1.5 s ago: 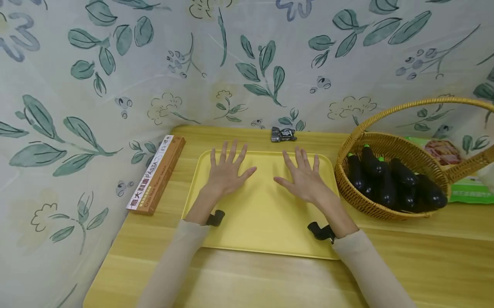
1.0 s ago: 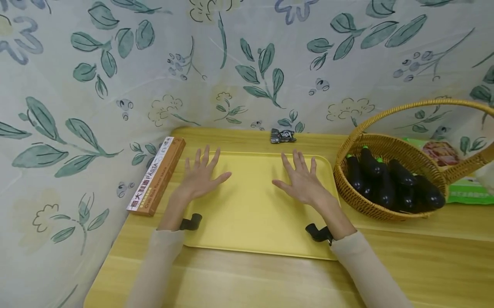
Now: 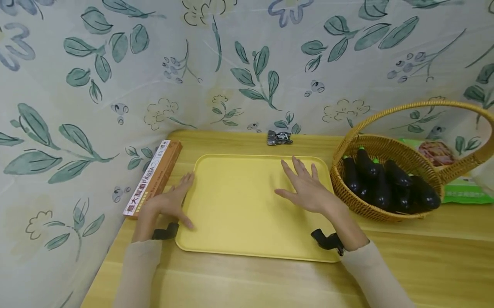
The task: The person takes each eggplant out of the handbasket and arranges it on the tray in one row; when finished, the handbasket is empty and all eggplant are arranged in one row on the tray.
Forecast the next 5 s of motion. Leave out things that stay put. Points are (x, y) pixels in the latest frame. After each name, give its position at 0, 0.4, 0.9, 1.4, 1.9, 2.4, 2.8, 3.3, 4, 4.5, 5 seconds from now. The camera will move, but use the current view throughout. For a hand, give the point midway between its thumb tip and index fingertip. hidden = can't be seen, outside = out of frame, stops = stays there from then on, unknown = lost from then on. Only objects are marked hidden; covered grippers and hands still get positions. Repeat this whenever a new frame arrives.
dark purple eggplant: (397, 175) (397, 175) (398, 174) (399, 174) (394, 171) (398, 162) (400, 171) (368, 171) (272, 163) (227, 171) (214, 174)
right hand: (284, 176) (309, 178) (374, 159) (404, 165) (401, 167) (411, 159) (418, 165) (389, 171) (280, 163) (232, 171) (219, 178)

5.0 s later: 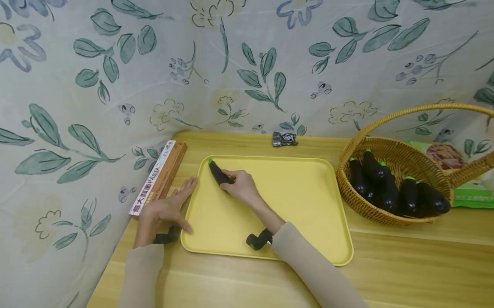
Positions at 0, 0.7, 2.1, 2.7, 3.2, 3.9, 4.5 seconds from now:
dark purple eggplant: (220, 175) (219, 178) (220, 181) (226, 183) stops
right hand: (225, 179) (221, 179) (220, 181) (279, 177) (381, 162) stops

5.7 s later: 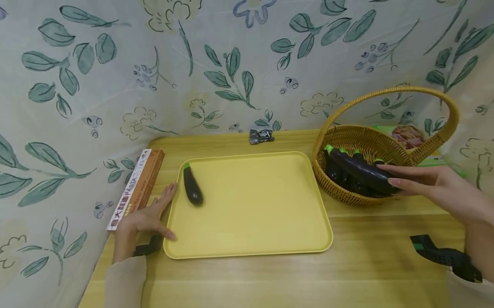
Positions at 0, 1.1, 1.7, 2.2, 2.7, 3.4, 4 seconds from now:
dark purple eggplant: (361, 170) (208, 182) (195, 184) (197, 184) (198, 184) (203, 184) (203, 185)
right hand: (390, 172) (217, 181) (200, 188) (201, 187) (203, 187) (213, 187) (277, 181)

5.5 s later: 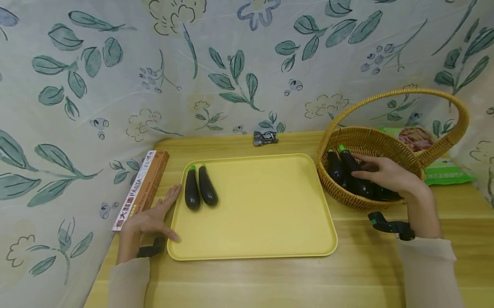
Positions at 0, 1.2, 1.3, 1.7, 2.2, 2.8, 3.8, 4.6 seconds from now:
dark purple eggplant: (354, 169) (350, 181) (342, 182) (267, 179) (227, 184) (217, 186) stops
right hand: (357, 163) (353, 173) (342, 174) (269, 171) (227, 176) (221, 180) (217, 182) (249, 166)

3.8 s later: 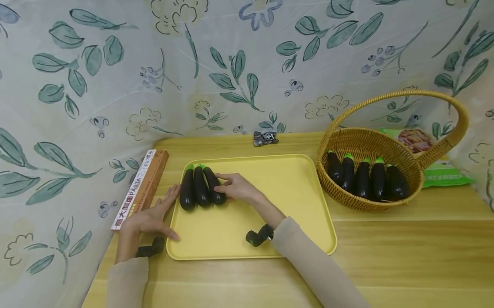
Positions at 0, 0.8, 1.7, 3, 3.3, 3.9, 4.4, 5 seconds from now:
slender purple eggplant: (335, 169) (335, 169) (335, 169) (335, 167) (335, 164) (339, 165) (353, 170) (334, 186)
right hand: (217, 182) (250, 166) (336, 161) (339, 162) (340, 162) (349, 166) (368, 171) (354, 186)

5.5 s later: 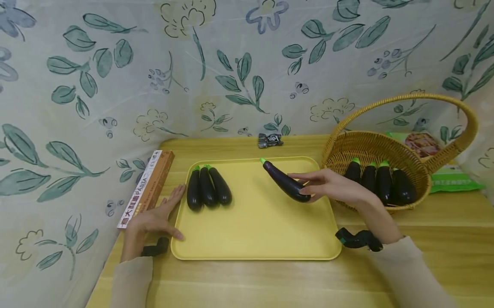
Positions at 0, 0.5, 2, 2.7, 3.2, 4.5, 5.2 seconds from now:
slender purple eggplant: (286, 182) (246, 180) (232, 183) (237, 183) (234, 185) (238, 185) (238, 185)
right hand: (299, 184) (255, 183) (238, 186) (243, 184) (241, 186) (326, 178) (401, 168)

